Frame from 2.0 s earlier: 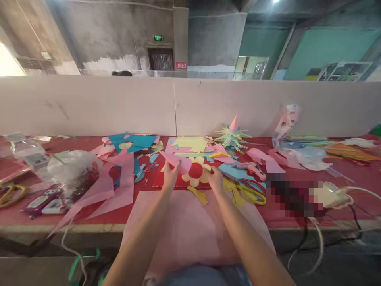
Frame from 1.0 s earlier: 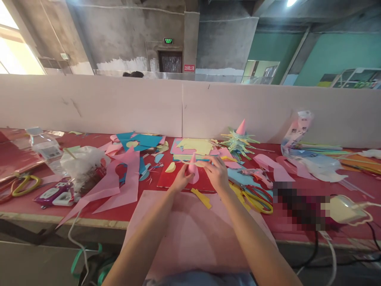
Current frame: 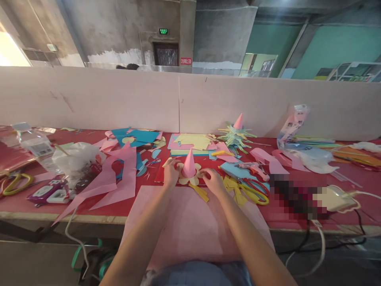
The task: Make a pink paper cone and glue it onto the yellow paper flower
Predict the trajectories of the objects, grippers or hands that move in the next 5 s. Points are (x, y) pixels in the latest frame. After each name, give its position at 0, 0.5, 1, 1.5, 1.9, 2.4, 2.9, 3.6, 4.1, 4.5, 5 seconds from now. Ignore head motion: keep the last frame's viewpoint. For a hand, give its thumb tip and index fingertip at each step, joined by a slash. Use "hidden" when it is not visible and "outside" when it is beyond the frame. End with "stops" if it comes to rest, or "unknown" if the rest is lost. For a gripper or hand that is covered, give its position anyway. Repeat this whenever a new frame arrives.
pink paper cone: (189, 164) (189, 164) (189, 164) (192, 162) (193, 162) (195, 162) (194, 162) (202, 165) (206, 167) stops
yellow paper flower: (189, 175) (190, 175) (192, 176) (195, 176) (196, 175) (197, 174) (197, 175) (191, 175) stops
left hand: (178, 166)/(181, 162) (180, 163)/(183, 158) (182, 161)/(183, 157) (194, 168)/(188, 156) (192, 166)/(189, 154) (194, 170)/(187, 154) (194, 172)/(187, 156) (196, 173)/(194, 156) (198, 167)/(192, 156) (200, 172)/(197, 169) (200, 171)/(196, 171)
right hand: (206, 175)/(200, 173) (205, 176)/(199, 174) (207, 174)/(202, 173) (209, 173)/(205, 173) (210, 172)/(205, 172) (210, 172)/(206, 173) (210, 172)/(206, 172) (204, 169)/(206, 162) (210, 165)/(208, 163) (208, 166)/(207, 165) (207, 168)/(207, 167)

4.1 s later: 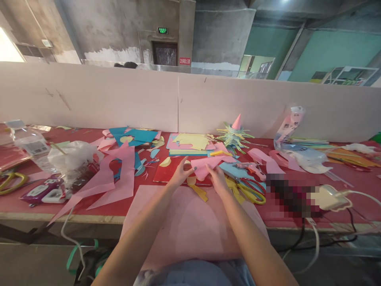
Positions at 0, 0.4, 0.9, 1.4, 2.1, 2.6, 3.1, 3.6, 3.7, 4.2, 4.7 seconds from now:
pink paper cone: (204, 167) (203, 168) (203, 168) (203, 168) (201, 167) (198, 150) (197, 149) (197, 148) (197, 148) (198, 148) (201, 148)
left hand: (196, 167)/(190, 156) (198, 172)/(195, 169) (198, 171)/(194, 171) (197, 170)/(192, 174) (194, 168)/(189, 172) (184, 159)/(187, 164) (178, 160)/(183, 164) (181, 164)/(183, 162) (182, 165)/(183, 162) (180, 165)/(183, 165) (170, 166)/(169, 161)
right hand: (208, 165)/(206, 163) (206, 166)/(205, 165) (205, 168)/(205, 167) (203, 168)/(204, 165) (213, 162)/(210, 163) (212, 143)/(211, 147) (200, 139)/(204, 139) (217, 143)/(217, 144) (216, 143)/(216, 141) (202, 136)/(202, 138) (209, 135)/(211, 140)

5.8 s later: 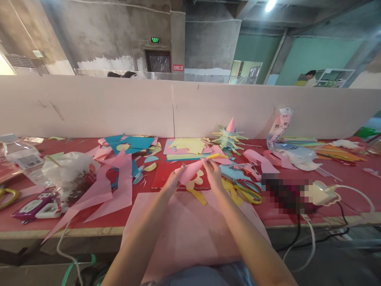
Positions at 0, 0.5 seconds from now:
pink paper cone: (190, 172) (183, 166)
left hand: (184, 165)/(189, 168) (178, 163)/(180, 164)
right hand: (205, 160)/(203, 164) (244, 185)/(243, 186)

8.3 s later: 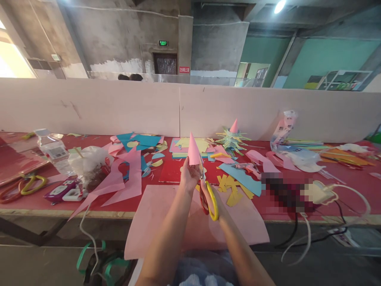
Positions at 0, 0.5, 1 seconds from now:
left hand: (189, 157)/(192, 157) (193, 157)/(196, 157) (183, 156)/(186, 153)

